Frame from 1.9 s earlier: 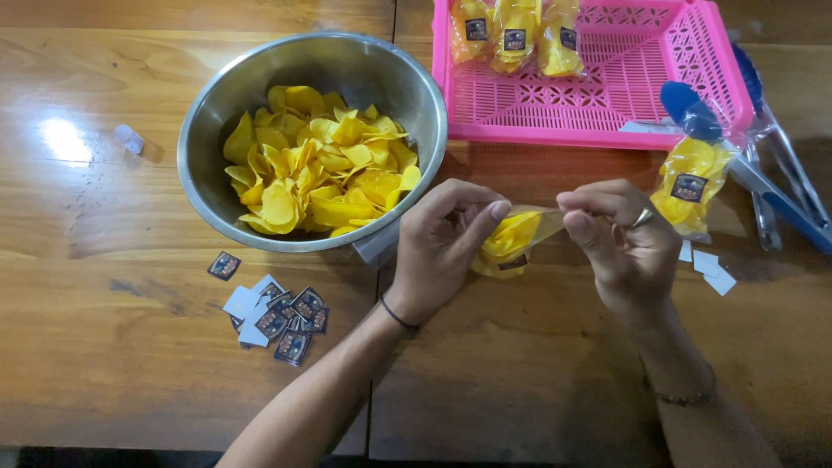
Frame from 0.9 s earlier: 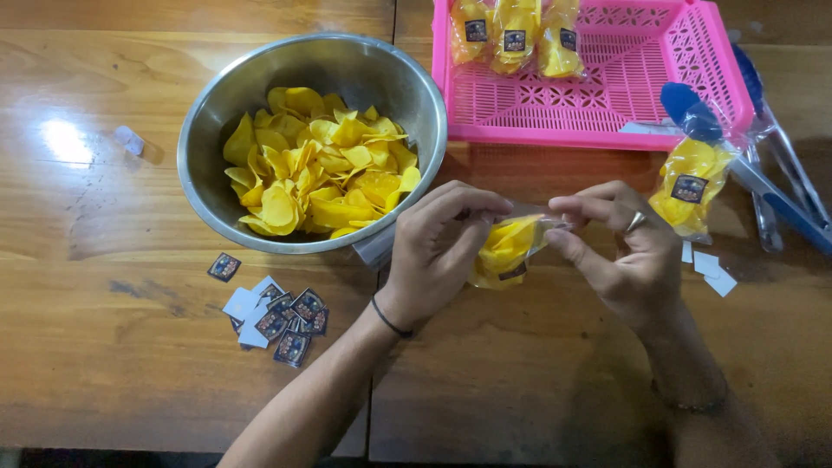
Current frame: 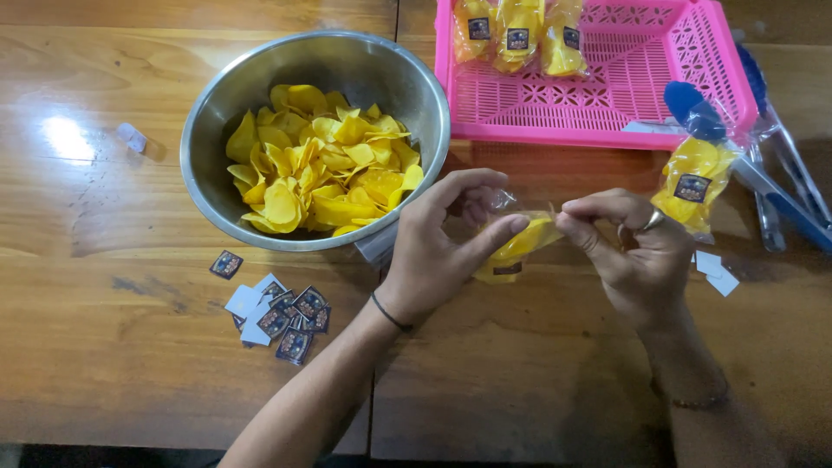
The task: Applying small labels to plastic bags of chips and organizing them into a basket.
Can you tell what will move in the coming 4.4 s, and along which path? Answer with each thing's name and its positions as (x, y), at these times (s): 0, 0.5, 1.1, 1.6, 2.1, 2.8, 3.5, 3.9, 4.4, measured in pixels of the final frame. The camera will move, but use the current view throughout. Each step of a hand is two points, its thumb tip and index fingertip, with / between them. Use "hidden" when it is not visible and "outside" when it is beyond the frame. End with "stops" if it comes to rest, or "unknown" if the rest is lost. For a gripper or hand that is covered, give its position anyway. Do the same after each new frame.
left hand: (523, 223)/(506, 185) (515, 214)/(496, 208) (522, 227)/(501, 196) (523, 225)/(507, 209) (520, 220)/(517, 206) (505, 208)/(512, 190) (491, 202)/(505, 193) (495, 205)/(510, 189) (510, 214)/(513, 194)
right hand: (559, 221)/(571, 212) (576, 216)/(577, 208) (558, 232)/(587, 185) (547, 221)/(559, 216) (542, 222)/(554, 214) (574, 212)/(589, 199) (550, 224)/(558, 197) (548, 212)/(553, 197) (554, 212)/(558, 205)

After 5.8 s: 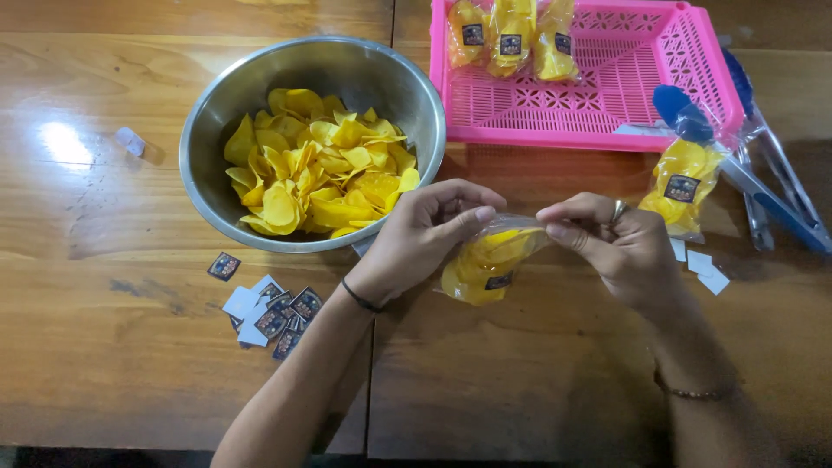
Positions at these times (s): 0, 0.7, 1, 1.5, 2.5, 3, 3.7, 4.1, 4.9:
labeled clear bag of yellow chips: (489, 260) (490, 273) (491, 276) (491, 265) (547, 210) (622, 33) (601, 47) stops
left hand: (494, 214)/(502, 208) (492, 240)/(499, 219) (488, 239)/(495, 224) (483, 211)/(488, 215) (494, 211)/(503, 209) (495, 236)/(499, 238) (495, 225)/(497, 239) stops
right hand: (547, 227)/(543, 215) (530, 248)/(530, 221) (526, 240)/(524, 218) (529, 224)/(520, 208) (542, 224)/(580, 152) (616, 21)/outside (588, 39)/(592, 29) (587, 29)/(594, 18) (586, 46)/(602, 39)

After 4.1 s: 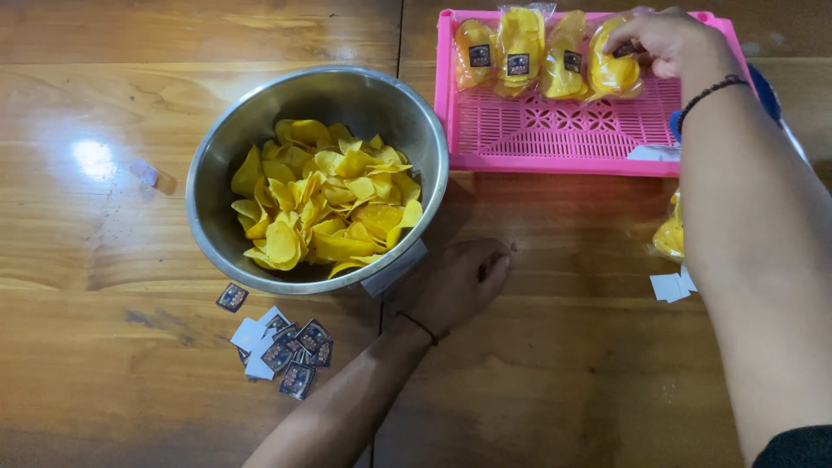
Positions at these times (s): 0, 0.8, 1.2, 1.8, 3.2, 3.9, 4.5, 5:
labeled clear bag of yellow chips: (614, 60) (612, 64) (609, 62) (610, 79) stops
labeled clear bag of yellow chips: (671, 229) (671, 229) (671, 229) (671, 229) (536, 259) (511, 320) stops
left hand: (503, 261)/(503, 271) (504, 262)/(500, 274) (504, 261)/(491, 279) (505, 264)/(508, 272) (517, 273)/(503, 223) (533, 278)/(527, 251) (540, 295)/(524, 248) (529, 268)/(523, 265)
right hand: (602, 46)/(610, 33) (602, 63)/(618, 54) (596, 61)/(621, 56) (636, 50)/(658, 28) (499, 288)/(529, 215) (539, 254)/(535, 262) (561, 243)/(558, 246) (533, 255)/(528, 258)

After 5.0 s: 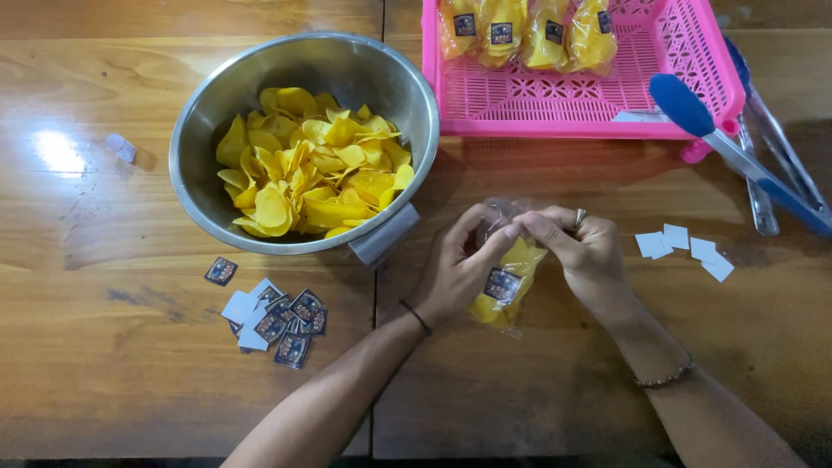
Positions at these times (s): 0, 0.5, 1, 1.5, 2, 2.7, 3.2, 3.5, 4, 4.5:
labeled clear bag of yellow chips: (504, 272) (500, 270) (500, 267) (505, 264) (508, 261) (527, 250) (533, 251) (530, 256) (516, 256) (520, 255)
left hand: (519, 227)/(512, 226) (497, 203)/(502, 208) (490, 203)/(493, 200) (476, 205)/(495, 186) (477, 203)/(502, 183) (494, 215)/(503, 198) (492, 214)/(509, 191) (502, 219)/(524, 220) (487, 222)/(500, 209) (489, 222)/(499, 212)
right hand: (523, 214)/(517, 218) (535, 211)/(526, 210) (550, 210)/(560, 173) (555, 211)/(544, 203) (575, 208)/(551, 207) (575, 219)/(576, 215) (563, 219)/(566, 217) (557, 228)/(558, 223) (559, 229)/(566, 226) (561, 222)/(570, 221)

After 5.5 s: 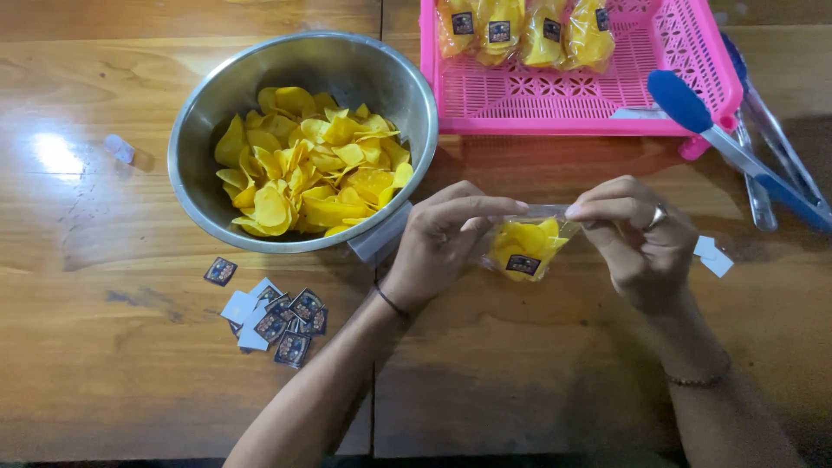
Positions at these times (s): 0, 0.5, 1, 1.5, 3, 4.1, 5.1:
labeled clear bag of yellow chips: (526, 244) (520, 244) (520, 241) (522, 224) (516, 228) (511, 231) (611, 82)
left hand: (494, 209)/(518, 208) (515, 223)/(514, 210) (502, 214)/(506, 192) (502, 210)/(502, 208) (500, 221)/(502, 197) (511, 240)/(502, 187) (496, 240)/(496, 215)
right hand: (583, 209)/(574, 217) (559, 216)/(569, 214) (554, 210)/(561, 203) (555, 206)/(558, 210) (532, 237)/(540, 200) (520, 232)/(528, 187) (609, 101)/(640, 56)

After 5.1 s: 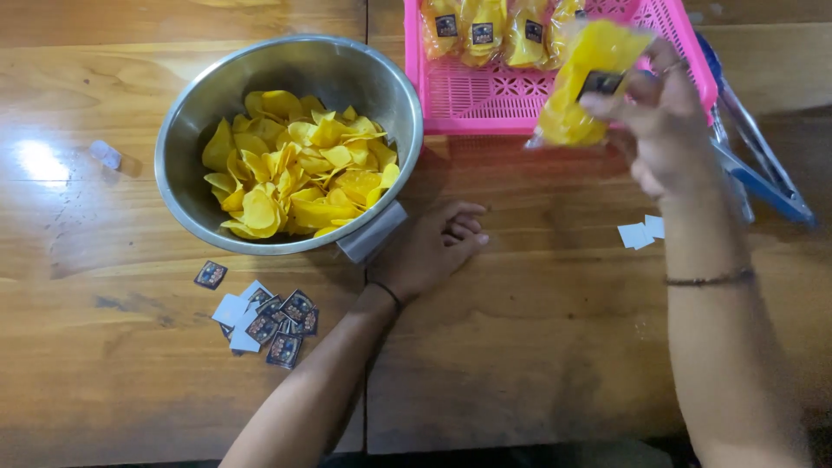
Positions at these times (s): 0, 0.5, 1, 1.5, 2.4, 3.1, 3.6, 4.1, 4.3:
labeled clear bag of yellow chips: (563, 29) (563, 29) (563, 29) (563, 29) (563, 29) (575, 24) (575, 23) (505, 197) (515, 207)
labeled clear bag of yellow chips: (589, 85) (630, 4) (623, 23) (614, 19) (617, 32) stops
left hand: (485, 239)/(485, 215) (474, 230)/(483, 213) (471, 221)/(477, 217) (470, 221)/(477, 216) (475, 225)/(476, 218) (474, 226)/(478, 215) (478, 228)/(482, 214) (516, 240)/(482, 191) (520, 239)/(497, 193)
right hand: (590, 103)/(618, 59) outside (622, 15)/(626, 15) (613, 10)/(620, 7) outside outside outside (525, 162)/(528, 158) (526, 192)/(532, 187)

